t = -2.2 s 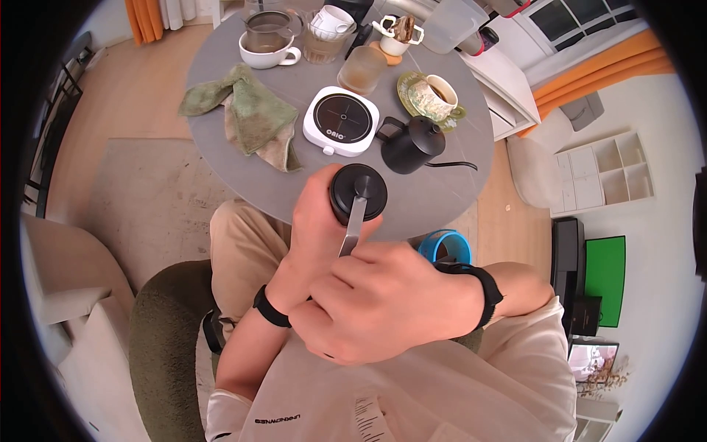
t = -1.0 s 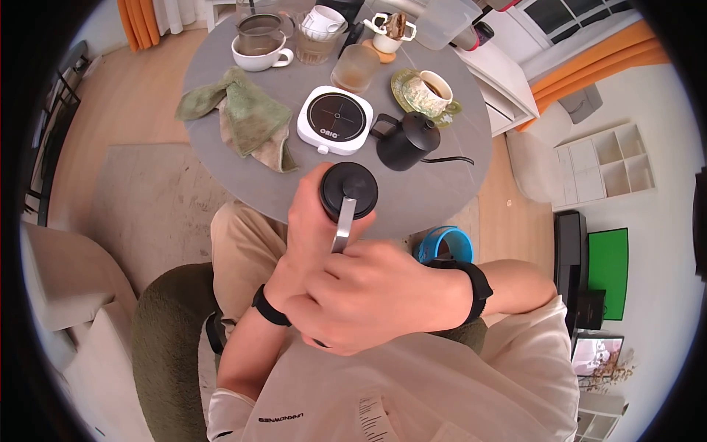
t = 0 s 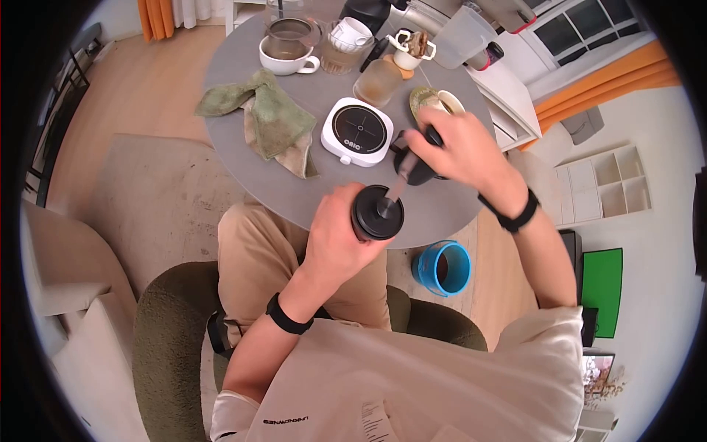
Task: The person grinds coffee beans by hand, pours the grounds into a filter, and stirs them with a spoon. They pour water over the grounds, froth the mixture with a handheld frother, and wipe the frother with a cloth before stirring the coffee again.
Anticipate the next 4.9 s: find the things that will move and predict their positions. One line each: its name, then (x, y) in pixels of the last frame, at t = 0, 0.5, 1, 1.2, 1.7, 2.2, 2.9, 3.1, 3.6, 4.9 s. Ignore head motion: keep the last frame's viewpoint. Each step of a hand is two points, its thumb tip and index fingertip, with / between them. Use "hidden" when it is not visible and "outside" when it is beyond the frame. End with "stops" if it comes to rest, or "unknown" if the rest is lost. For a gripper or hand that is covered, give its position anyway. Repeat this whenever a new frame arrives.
black hand-crank coffee grinder: (376, 214) (372, 214) (375, 208) (376, 206) (376, 205) (365, 205) (375, 200) (378, 197) (363, 202) (364, 200)
left hand: (383, 226)/(358, 182) (386, 227)/(360, 188) (382, 215)/(366, 187) (380, 219)/(352, 177) (386, 225)/(361, 180) (373, 211)/(336, 173) (381, 216)/(354, 177) (379, 217)/(353, 177) (377, 210)/(349, 170) (380, 213)/(344, 171)
right hand: (412, 136)/(429, 137) (414, 299)/(430, 303) (238, 210)/(260, 178) (295, 125)/(320, 104) (437, 223)/(462, 218) (346, 323)/(352, 314) (366, 118)/(394, 117) (424, 161)/(448, 166) (382, 315)/(398, 310) (406, 299)/(427, 291)

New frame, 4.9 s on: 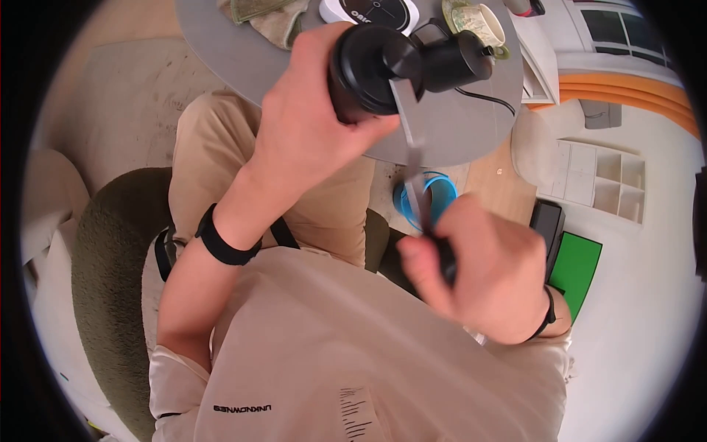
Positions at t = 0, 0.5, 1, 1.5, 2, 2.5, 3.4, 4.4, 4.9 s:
left hand: (388, 104)/(347, 28) (373, 112)/(360, 59) (382, 92)/(354, 24) (375, 98)/(334, 33) (375, 109)/(343, 42) (382, 103)/(349, 31) (385, 106)/(348, 32) (381, 106)/(345, 38) (381, 105)/(347, 31)
right hand: (409, 240)/(445, 235) (206, 145)/(201, 40) outside (457, 163)/(488, 177) (275, 225)/(275, 200) outside (454, 184)/(489, 176) (199, 50)/outside outside

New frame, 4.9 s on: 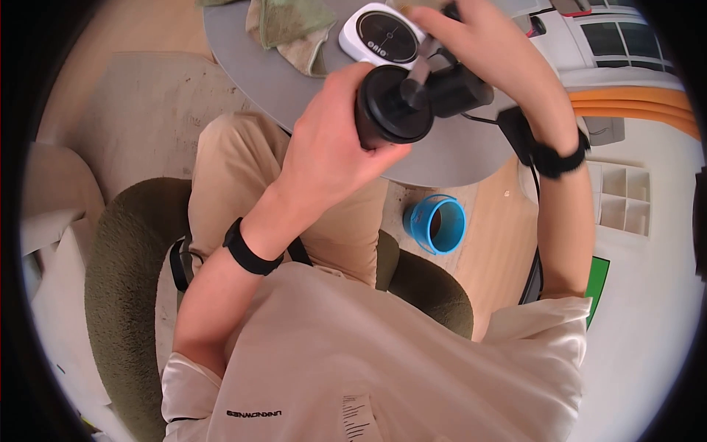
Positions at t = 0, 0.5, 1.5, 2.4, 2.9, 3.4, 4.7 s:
black hand-crank coffee grinder: (392, 107) (406, 141) (395, 107) (390, 105) hidden hidden (399, 95)
left hand: (397, 132)/(369, 66) (402, 159)/(394, 88) (399, 135)/(371, 67) (391, 121)/(367, 70) (399, 132)/(368, 72) unknown
right hand: (428, 9)/(451, 30) (432, 253)/(468, 242) outside (381, 258)/(422, 256) (301, 222)/(304, 172) unknown

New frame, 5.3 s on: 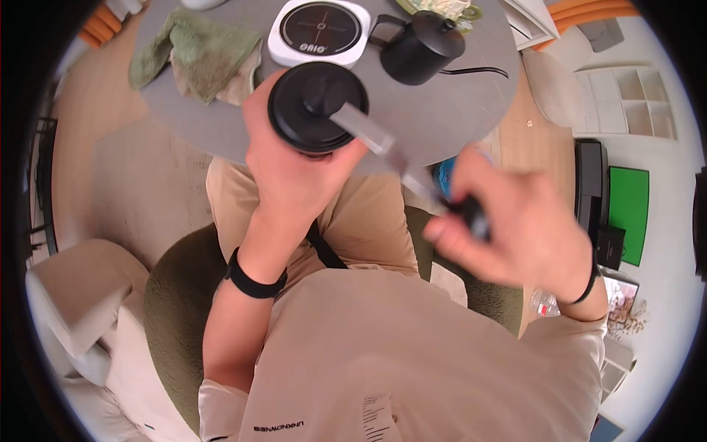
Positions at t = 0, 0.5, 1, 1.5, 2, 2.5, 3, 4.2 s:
black hand-crank coffee grinder: (318, 109) (294, 114) (298, 120) (262, 88) (273, 58) (286, 99) (277, 108) (423, 101)
left hand: (362, 125)/(289, 73) (342, 127)/(289, 77) (341, 145)/(288, 81) (308, 117)/(264, 68) (305, 126)/(282, 72) (328, 126)/(277, 64) (321, 139)/(272, 75) (442, 162)/(427, 66)
right hand: (430, 227)/(463, 197) (197, 285)/(201, 247) outside (398, 183)/(450, 158) (122, 165)/(125, 108) (208, 8)/outside (266, 151)/(283, 35) (357, 132)/(380, 71)

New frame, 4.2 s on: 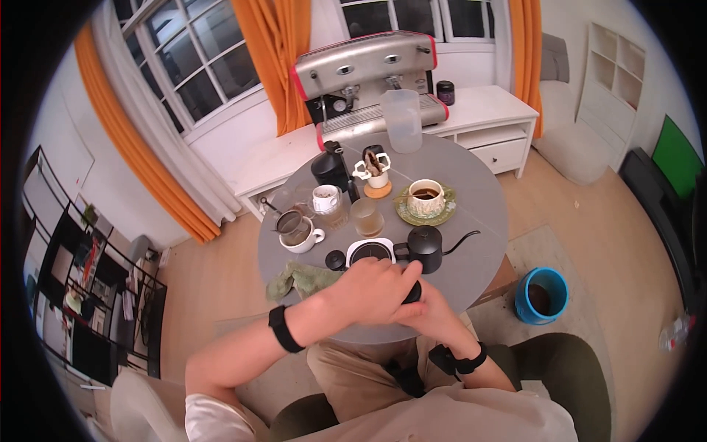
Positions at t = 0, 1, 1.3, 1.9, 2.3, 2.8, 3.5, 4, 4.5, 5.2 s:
black hand-crank coffee grinder: (408, 292) (404, 293) (405, 294) (409, 294) (410, 290) (402, 328) (402, 345) (403, 374) (393, 358) (347, 353)
left hand: (422, 313)/(402, 278) (417, 307)/(410, 272) (418, 306)/(413, 271) (410, 283)/(414, 271) (395, 344)/(387, 324) (417, 368)/(404, 333) (403, 365)/(394, 335) (401, 374)/(396, 346) (405, 365)/(397, 337) (380, 371)/(366, 344)
right hand: (387, 314)/(389, 285) (393, 308)/(396, 282) (393, 307)/(395, 282) (394, 306)/(401, 281) (403, 310)/(402, 284) (381, 350)/(376, 320) (363, 358)/(371, 326) (372, 388)/(368, 353) (379, 380)/(371, 351) (343, 357)/(352, 336)

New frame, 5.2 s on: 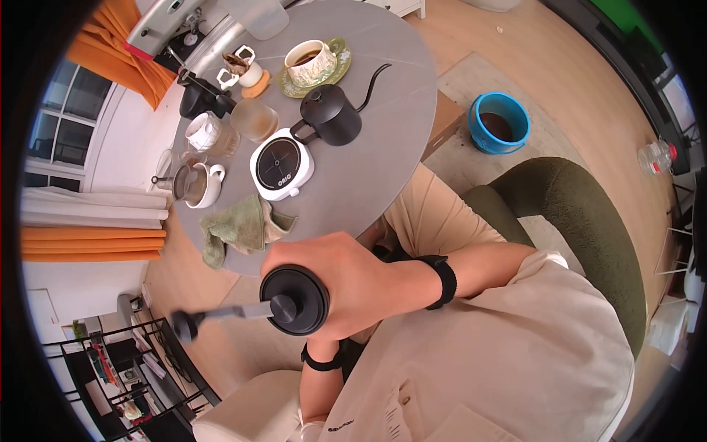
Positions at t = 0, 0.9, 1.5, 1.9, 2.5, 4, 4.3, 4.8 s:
black hand-crank coffee grinder: (295, 299) (329, 314) (318, 275) (343, 276) (374, 282) (348, 257) (350, 251) (346, 205)
small clear coffee grounds jar: hidden hidden hidden hidden hidden (308, 297) (319, 272) (261, 260)
left hand: (353, 291)/(318, 268) (372, 309)/(339, 285) (351, 263)/(313, 238) (357, 269)/(323, 246) (370, 286)/(354, 266) (309, 259)/(333, 257) (303, 264)/(323, 263) (243, 265)/(258, 238)
right hand: (286, 316)/(275, 286) (346, 343)/(322, 312) (300, 313)/(281, 269) (296, 312)/(280, 260) (335, 324)/(308, 288) (304, 315)/(277, 272) (308, 293)/(285, 258) (317, 239)/(310, 188)

